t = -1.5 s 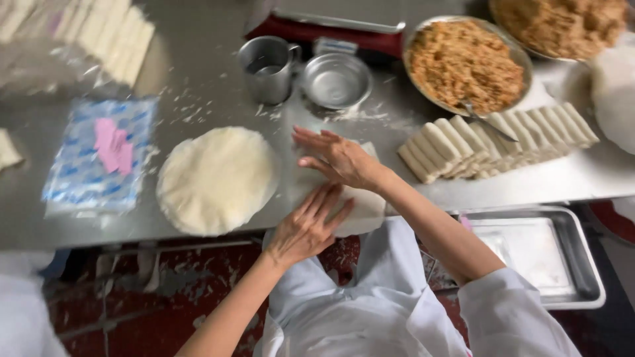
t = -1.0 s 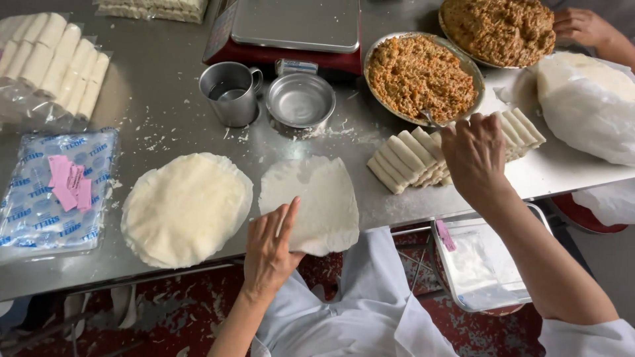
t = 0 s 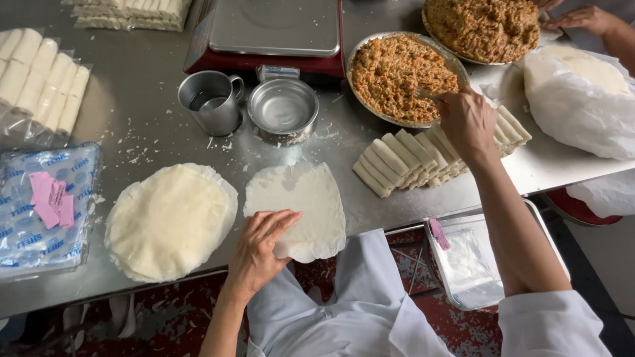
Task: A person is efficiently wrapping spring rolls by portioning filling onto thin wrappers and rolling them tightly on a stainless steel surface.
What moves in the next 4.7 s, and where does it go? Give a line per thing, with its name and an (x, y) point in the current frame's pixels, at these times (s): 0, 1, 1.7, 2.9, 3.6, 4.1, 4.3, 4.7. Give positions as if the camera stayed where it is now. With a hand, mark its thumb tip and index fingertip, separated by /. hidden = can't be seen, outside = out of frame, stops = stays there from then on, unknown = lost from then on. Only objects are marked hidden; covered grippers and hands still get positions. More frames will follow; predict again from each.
metal fork: (430, 95) (409, 72) (318, 215) (418, 96) (412, 127) stops
spring roll wrapper: (297, 211) (291, 216) (287, 216) (291, 205) (281, 208) (278, 202) (278, 200) (289, 191)
left hand: (288, 254)/(298, 211) (285, 252)/(288, 215) (276, 253)/(257, 211) (292, 230)/(282, 222) (283, 244)/(282, 225) (253, 223)/(254, 222) (247, 230)/(247, 228) (277, 218)/(281, 215)
right hand: (444, 97)/(447, 112) (425, 81)/(423, 73) (353, 224)/(338, 221) (454, 107)/(453, 117) (302, 240)/(283, 219) (318, 207)/(294, 189) (268, 227)/(248, 209) (283, 219)/(265, 182)

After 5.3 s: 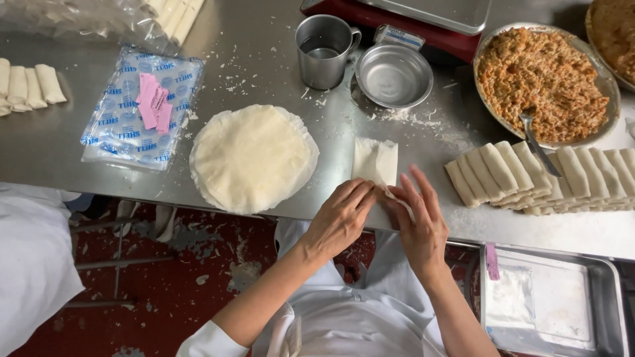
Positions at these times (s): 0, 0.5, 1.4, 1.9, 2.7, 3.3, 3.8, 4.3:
spring roll wrapper: (376, 171) (375, 170) (378, 155) (382, 150) (393, 199) (429, 218) (564, 249) (594, 178)
left hand: (362, 203)/(382, 192) (367, 189)/(371, 181) (364, 174)/(373, 158) (371, 163)/(378, 152) (377, 201)/(389, 193) (422, 233)/(416, 187) (567, 212)/(594, 183) (563, 157)/(564, 156)
right hand: (396, 200)/(402, 177) (379, 186)/(380, 180) (392, 175)/(383, 165) (393, 153)/(394, 148) (400, 205)/(399, 193) (432, 214)/(432, 201) (575, 270)/(584, 250) (598, 188)/(603, 183)

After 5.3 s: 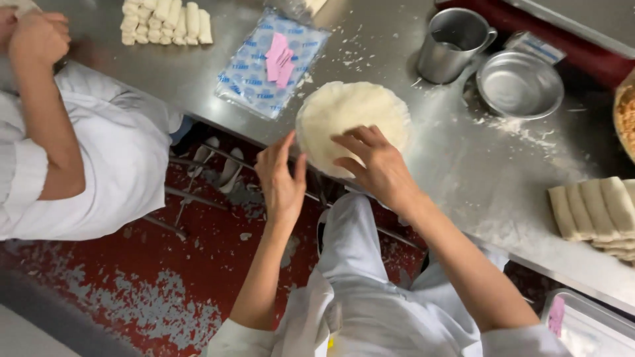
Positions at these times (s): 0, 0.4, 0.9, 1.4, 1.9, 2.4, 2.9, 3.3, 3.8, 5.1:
spring roll wrapper: (353, 125) (348, 131) (449, 164) (502, 163) (484, 199) (466, 197) (481, 203) (480, 201) (489, 201) (491, 201)
left hand: (302, 156)/(294, 131) (314, 160)/(304, 134) (428, 102)/(434, 114) (453, 153)/(466, 146) (479, 212)/(487, 178) (437, 224)/(452, 200) (433, 222)/(442, 205) (432, 211)/(447, 193) (421, 206)/(479, 200) (426, 212)/(480, 196)
right hand: (335, 157)/(333, 141) (382, 107)/(371, 99) (465, 133)/(461, 130) (522, 198)/(533, 209) (497, 133)/(510, 106) (462, 204)/(493, 166) (424, 180)/(432, 145) outside outside outside

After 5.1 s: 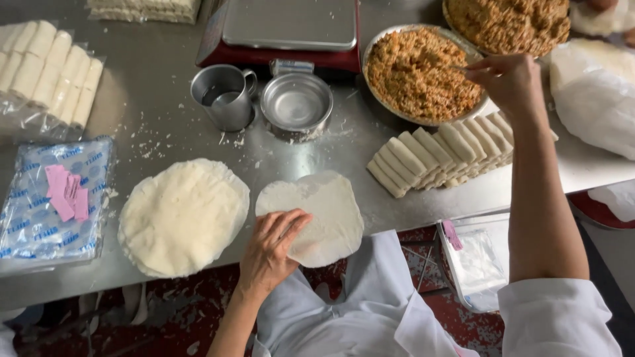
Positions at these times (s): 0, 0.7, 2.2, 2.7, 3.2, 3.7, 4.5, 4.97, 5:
metal fork: (456, 67) (333, 233) (445, 101) (459, 120) stops
spring roll wrapper: (312, 218) (306, 221) (304, 221) (300, 222) (302, 214) (311, 215) (314, 212) (318, 203) (317, 204)
left hand: (284, 249)/(307, 214) (296, 251)/(270, 215) (292, 249)/(282, 216) (296, 251)/(283, 214) (307, 244)/(303, 242) (308, 239)/(305, 219) (283, 239)/(288, 232) stops
right hand: (471, 72)/(471, 72) (357, 233)/(351, 240) (480, 107)/(453, 104) (343, 204)/(332, 178) (342, 236)/(330, 212) (315, 238)/(301, 227) (346, 216)/(349, 217) (299, 231)/(295, 203) (299, 229)/(296, 199)

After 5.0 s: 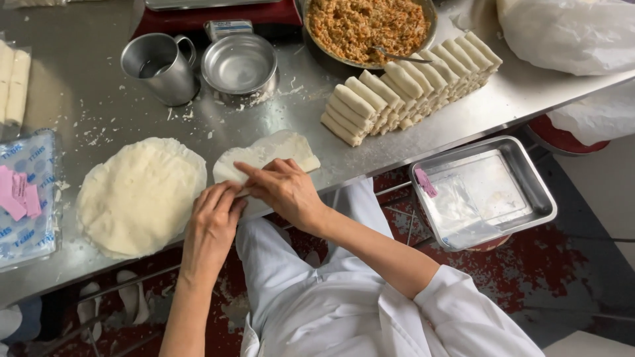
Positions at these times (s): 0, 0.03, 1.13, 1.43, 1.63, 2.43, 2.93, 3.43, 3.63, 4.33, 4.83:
spring roll wrapper: (267, 162) (267, 162) (253, 164) (245, 163) (244, 163) (248, 158) (246, 150) (252, 140) (244, 143) (281, 194) (335, 196)
left hand: (237, 203)/(240, 196) (238, 203)/(240, 195) (262, 194)/(266, 177) (254, 197)/(258, 173) (253, 193)/(258, 171) (239, 166)/(243, 165) (243, 163)/(242, 152) (238, 155)/(246, 142) (246, 156)/(245, 134) (288, 213)/(280, 178) (326, 204)/(335, 186)
right hand: (252, 191)/(240, 162) (251, 190)/(241, 159) (289, 181)/(268, 166) (265, 181)/(258, 179) (257, 188)/(251, 183) (259, 160)/(257, 153) (260, 153)/(253, 145) (257, 136)/(259, 131) (254, 151)/(249, 143) (294, 197)/(287, 162) (339, 195)/(332, 185)

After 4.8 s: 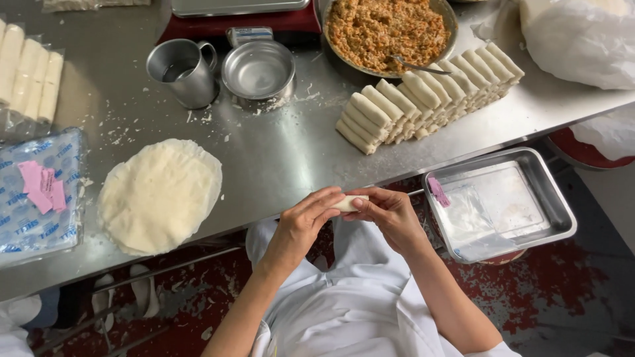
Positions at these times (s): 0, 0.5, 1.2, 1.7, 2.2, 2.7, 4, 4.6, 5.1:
spring roll wrapper: (348, 203) (353, 205) (336, 202) (433, 98) (425, 90) stops
left hand: (339, 211)/(349, 194) (344, 215)/(349, 200) (334, 194)/(335, 190) (368, 203)/(371, 176) (327, 221)/(337, 204) (245, 162)/(235, 138) (264, 170)/(248, 154) stops
right hand: (352, 203)/(345, 192) (353, 219)/(354, 181) (342, 215)/(346, 187) (425, 102)/(424, 99) (430, 103)/(427, 97) (411, 161)/(402, 155) (396, 165)/(404, 145) (403, 154)/(419, 129) (438, 150)/(450, 130)

